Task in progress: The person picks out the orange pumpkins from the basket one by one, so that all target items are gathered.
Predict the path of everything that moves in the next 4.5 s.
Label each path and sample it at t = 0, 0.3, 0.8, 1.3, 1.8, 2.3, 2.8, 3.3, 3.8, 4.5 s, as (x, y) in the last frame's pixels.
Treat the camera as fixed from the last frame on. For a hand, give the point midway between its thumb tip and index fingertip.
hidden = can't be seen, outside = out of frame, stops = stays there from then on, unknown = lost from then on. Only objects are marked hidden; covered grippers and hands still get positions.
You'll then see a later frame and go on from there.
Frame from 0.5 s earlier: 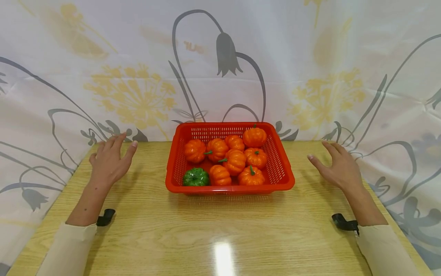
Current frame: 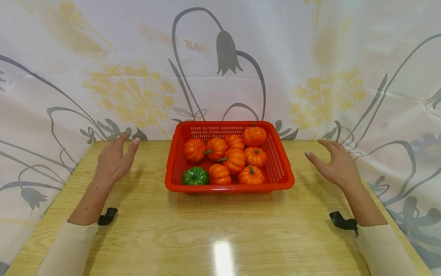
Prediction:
left hand: (136, 138) (142, 138) (155, 140) (168, 136) (180, 137) (181, 140) stops
right hand: (313, 147) (311, 146) (304, 142) (294, 137) (286, 136) (277, 131) (265, 125) (257, 130) (255, 131) (255, 134)

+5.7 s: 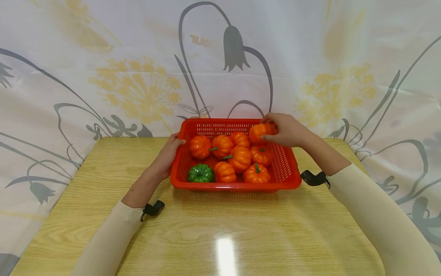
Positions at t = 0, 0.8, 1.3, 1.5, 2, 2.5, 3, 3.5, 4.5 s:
orange toy pumpkin: (263, 133) (277, 136) (289, 136) (294, 135) (301, 134) (302, 139) (300, 142) stops
right hand: (264, 132) (280, 135) (294, 136) (299, 135) (304, 137) (304, 143) stops

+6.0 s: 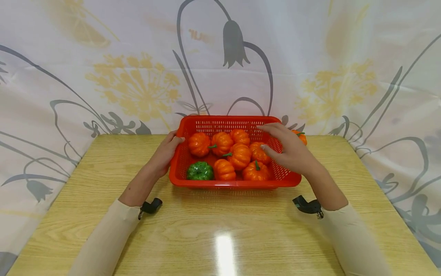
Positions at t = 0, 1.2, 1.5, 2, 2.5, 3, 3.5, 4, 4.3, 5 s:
orange toy pumpkin: (240, 156) (240, 156) (239, 157) (241, 157) (244, 158) (247, 154) (258, 149) (276, 144) (286, 142) (304, 133)
right hand: (261, 138) (240, 155) (241, 155) (242, 157) (242, 159) (245, 155) (255, 149) (272, 144) (284, 142) (301, 132)

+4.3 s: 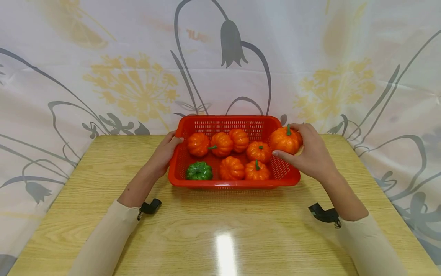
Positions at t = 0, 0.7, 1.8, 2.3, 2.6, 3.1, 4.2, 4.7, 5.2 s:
orange toy pumpkin: (285, 141) (303, 132) (321, 131) (322, 136) (320, 140) (318, 141) stops
right hand: (283, 141) (299, 131) (318, 128) (320, 134) (318, 137) (315, 139) (318, 138) (316, 128) (300, 127)

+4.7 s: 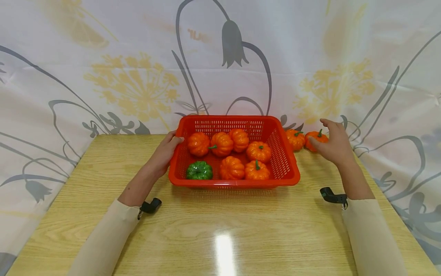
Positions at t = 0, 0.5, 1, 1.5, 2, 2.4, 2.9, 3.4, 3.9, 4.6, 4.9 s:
orange toy pumpkin: (257, 171) (257, 171) (257, 171) (257, 171) (257, 171) (256, 170) (255, 171) (255, 170) (258, 166) (273, 153) (284, 147)
right hand: (315, 129) (300, 127) (283, 138) (264, 156) (256, 164) (255, 168) (254, 170) (254, 170) (257, 166) (272, 152) (282, 146)

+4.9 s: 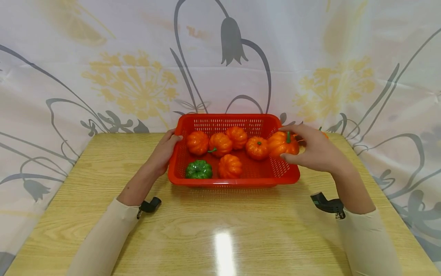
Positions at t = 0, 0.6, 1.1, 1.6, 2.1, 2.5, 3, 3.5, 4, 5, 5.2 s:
orange toy pumpkin: (283, 145) (302, 134) (316, 126) (325, 123) (335, 125) (342, 125) (343, 131) (343, 135) (340, 139) (337, 138) (337, 138)
right hand: (281, 144) (299, 132) (317, 121) (324, 118) (334, 121) (342, 121) (344, 128) (346, 131) (343, 137) (342, 137) (343, 131)

